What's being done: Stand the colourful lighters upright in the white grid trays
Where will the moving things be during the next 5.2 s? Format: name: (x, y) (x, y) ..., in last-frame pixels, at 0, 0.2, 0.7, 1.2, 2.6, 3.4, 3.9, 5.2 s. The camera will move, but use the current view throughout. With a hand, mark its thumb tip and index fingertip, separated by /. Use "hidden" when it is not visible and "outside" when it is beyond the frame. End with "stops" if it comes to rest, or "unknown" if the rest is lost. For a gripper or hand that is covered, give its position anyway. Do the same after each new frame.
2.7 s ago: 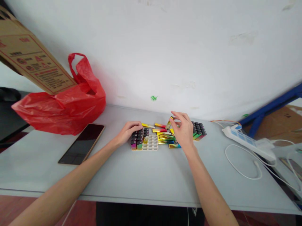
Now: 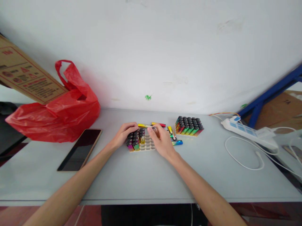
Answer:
silver and gold lighter: (155, 130) (152, 132) (145, 140) (142, 142) (142, 142) (142, 142) (142, 142) hidden
red and gold lighter: (159, 124) (159, 124) (159, 124) (159, 124) (159, 122) (154, 132) (157, 133) (145, 143)
right hand: (149, 129)/(152, 135) (147, 132)/(148, 134) (145, 140)/(150, 145) (148, 133)/(152, 139) (163, 123)/(159, 121) (152, 124)/(152, 135) (150, 131)/(154, 139) (143, 145)/(149, 147)

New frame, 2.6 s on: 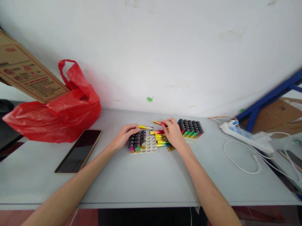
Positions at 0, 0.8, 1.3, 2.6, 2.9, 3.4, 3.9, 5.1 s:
red and gold lighter: (160, 124) (157, 134) (159, 135) (148, 145) (146, 148) (142, 149) stops
left hand: (141, 129)/(137, 135) (141, 129)/(138, 135) (141, 129)/(138, 135) (141, 129)/(138, 135) (141, 129)/(138, 135) (141, 129)/(138, 135) (142, 130)/(140, 134) (143, 133)/(143, 137)
right hand: (164, 125)/(160, 123) (154, 127)/(154, 137) (152, 133)/(156, 142) (145, 147)/(150, 150) (144, 153)/(145, 151) (151, 136)/(154, 141) (159, 133)/(157, 132) (160, 124)/(162, 140)

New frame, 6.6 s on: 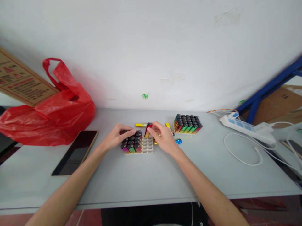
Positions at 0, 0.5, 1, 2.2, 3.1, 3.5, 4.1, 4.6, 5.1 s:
red and gold lighter: (148, 130) (146, 133) (143, 134) (142, 130) stops
silver and gold lighter: (142, 125) (142, 125) (142, 125) (157, 120) (154, 131) (154, 131) (151, 131) (145, 134) (142, 135)
right hand: (148, 129)/(148, 130) (146, 134)/(143, 131) (144, 136)/(141, 132) (158, 114)/(156, 115) (147, 130)/(154, 137) (146, 128)/(154, 138) (146, 129)/(145, 132) (144, 135)/(147, 138) (148, 129)/(151, 132)

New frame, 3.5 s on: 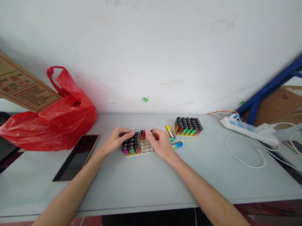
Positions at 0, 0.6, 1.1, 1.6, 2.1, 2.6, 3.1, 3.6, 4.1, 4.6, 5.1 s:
silver and gold lighter: (155, 134) (151, 134) (144, 138) (142, 137) stops
silver and gold lighter: (170, 132) (170, 132) (170, 132) (167, 131) (165, 130) (164, 125) (151, 128) (151, 133) (154, 134) (154, 135) (148, 143)
right hand: (146, 132)/(154, 141) (146, 133)/(146, 136) (145, 139)/(147, 142) (148, 132)/(152, 135) (169, 133)/(162, 130) (163, 125)/(160, 120) (150, 131)/(151, 123) (145, 132)/(150, 138) (148, 133)/(155, 141) (147, 133)/(151, 139) (145, 140)/(145, 138)

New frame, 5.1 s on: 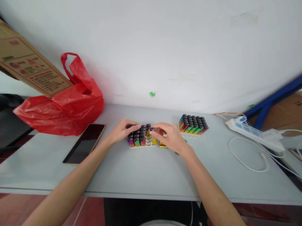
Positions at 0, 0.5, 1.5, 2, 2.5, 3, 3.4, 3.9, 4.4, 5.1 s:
blue and gold lighter: hidden hidden (184, 151) (170, 118) (164, 129) (164, 132) (163, 131) (156, 137) (149, 139) (150, 137)
right hand: (151, 133)/(151, 132) (149, 136)/(156, 139) (189, 154)/(185, 150) (169, 113)/(167, 115) (163, 120)/(164, 136) (162, 123)/(163, 139) (163, 123)/(158, 136) (153, 133)/(155, 135) (150, 137)/(154, 139) (170, 138)/(167, 136)

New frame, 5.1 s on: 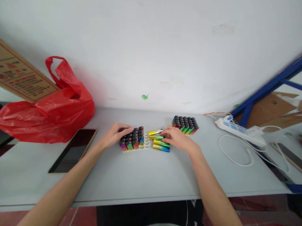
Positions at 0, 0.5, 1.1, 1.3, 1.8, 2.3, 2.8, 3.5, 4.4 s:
green and gold lighter: (156, 137) (160, 130) (155, 135) (156, 137) (156, 136) (155, 134) (144, 142) (141, 145) (141, 145)
right hand: (163, 140)/(161, 138) (161, 122)/(160, 124) (147, 132)/(156, 142) (147, 134)/(156, 144) (148, 133)/(156, 143) (148, 133)/(150, 136) (146, 140)/(151, 146) (144, 143)/(148, 142) (159, 124)/(158, 124)

